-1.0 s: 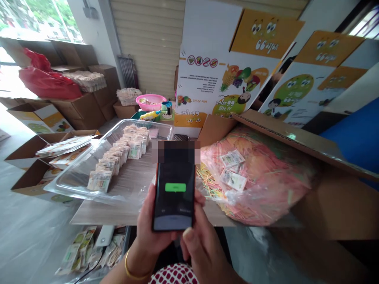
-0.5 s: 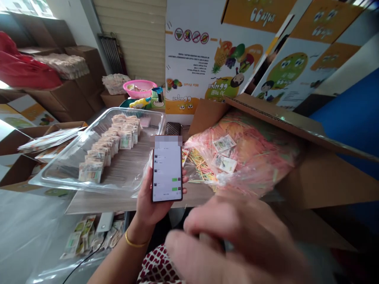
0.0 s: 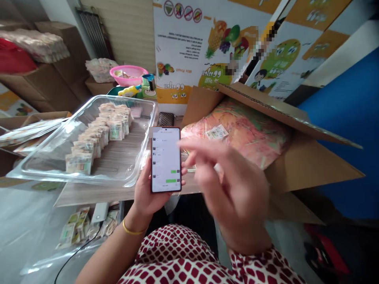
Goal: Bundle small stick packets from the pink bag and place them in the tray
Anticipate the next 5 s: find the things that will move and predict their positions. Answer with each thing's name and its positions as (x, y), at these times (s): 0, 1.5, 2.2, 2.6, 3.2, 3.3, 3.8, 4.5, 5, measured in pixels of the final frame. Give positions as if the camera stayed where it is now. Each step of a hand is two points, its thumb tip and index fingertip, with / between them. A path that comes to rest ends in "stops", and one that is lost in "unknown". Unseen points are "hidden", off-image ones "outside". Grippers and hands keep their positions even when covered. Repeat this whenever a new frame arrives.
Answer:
black smartphone: (166, 160) (172, 164) (168, 159) (167, 159) (170, 165) (171, 165) (169, 168) (176, 174) (187, 173)
left hand: (150, 157)/(174, 152) (161, 161)/(180, 158) (157, 156)/(173, 153) (155, 157)/(174, 153) (159, 162)/(177, 160) (160, 163)/(177, 161) (160, 163)/(177, 163) (167, 170)/(182, 171) (179, 170)/(183, 177)
right hand: (201, 166)/(185, 153) (198, 148)/(186, 152) (174, 179)/(181, 159) (162, 183)/(178, 161) (173, 172)/(185, 152) (172, 168)/(186, 148) (188, 172)/(182, 162) (185, 173)/(182, 165) (192, 171)/(188, 169)

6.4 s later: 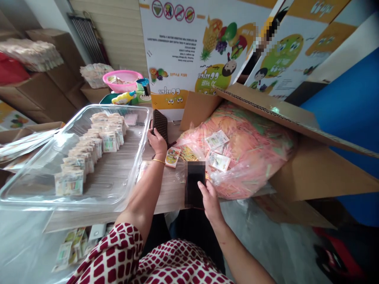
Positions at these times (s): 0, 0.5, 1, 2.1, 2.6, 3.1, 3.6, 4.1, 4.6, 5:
black smartphone: (193, 181) (193, 178) (196, 178) (209, 201) (192, 204) (189, 205) (172, 192) hidden hidden hidden
brown checkered zip wallet: (160, 126) (161, 120) (180, 162) (180, 201) (179, 201) (179, 201) (181, 196) (170, 195) (172, 226) (174, 223)
left hand: (153, 130)/(153, 129) (154, 127)/(154, 126) (186, 174)/(190, 173) (165, 193)/(174, 191) unknown

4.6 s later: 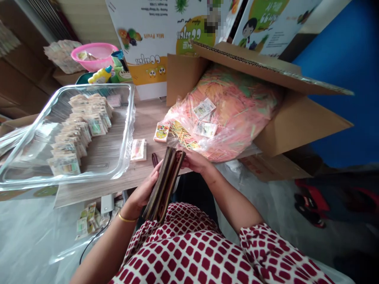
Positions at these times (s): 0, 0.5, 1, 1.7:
brown checkered zip wallet: (164, 184) (166, 181) (162, 155) (158, 138)
left hand: (160, 170)/(166, 163) (162, 167)/(166, 159) (160, 146)/(172, 147) (149, 134)/(148, 131)
right hand: (176, 145)/(176, 157) (173, 144)/(174, 147) (166, 163)/(163, 165) (164, 160)/(164, 150)

